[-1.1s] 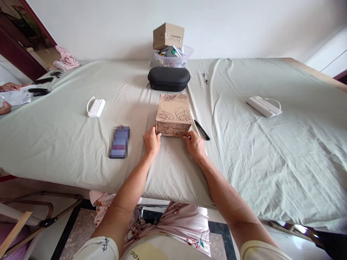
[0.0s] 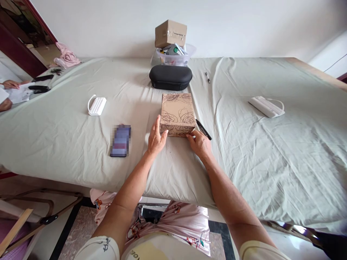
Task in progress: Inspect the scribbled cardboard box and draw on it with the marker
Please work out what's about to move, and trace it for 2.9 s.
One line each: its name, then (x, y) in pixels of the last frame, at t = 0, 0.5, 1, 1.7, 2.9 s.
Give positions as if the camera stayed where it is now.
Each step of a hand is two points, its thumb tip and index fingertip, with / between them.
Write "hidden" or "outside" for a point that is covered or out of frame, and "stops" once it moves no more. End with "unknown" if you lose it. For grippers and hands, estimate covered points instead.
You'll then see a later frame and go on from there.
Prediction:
black marker: (204, 130) (204, 130) (203, 129) (207, 124) (183, 142)
left hand: (167, 129)/(160, 116) (164, 125)/(165, 119) (161, 125)/(165, 119) (162, 128)/(165, 118) (163, 132)/(163, 121)
right hand: (188, 134)/(189, 138) (188, 135)/(189, 137) (202, 131)/(201, 128) (208, 128)/(205, 122) (180, 144)/(178, 142)

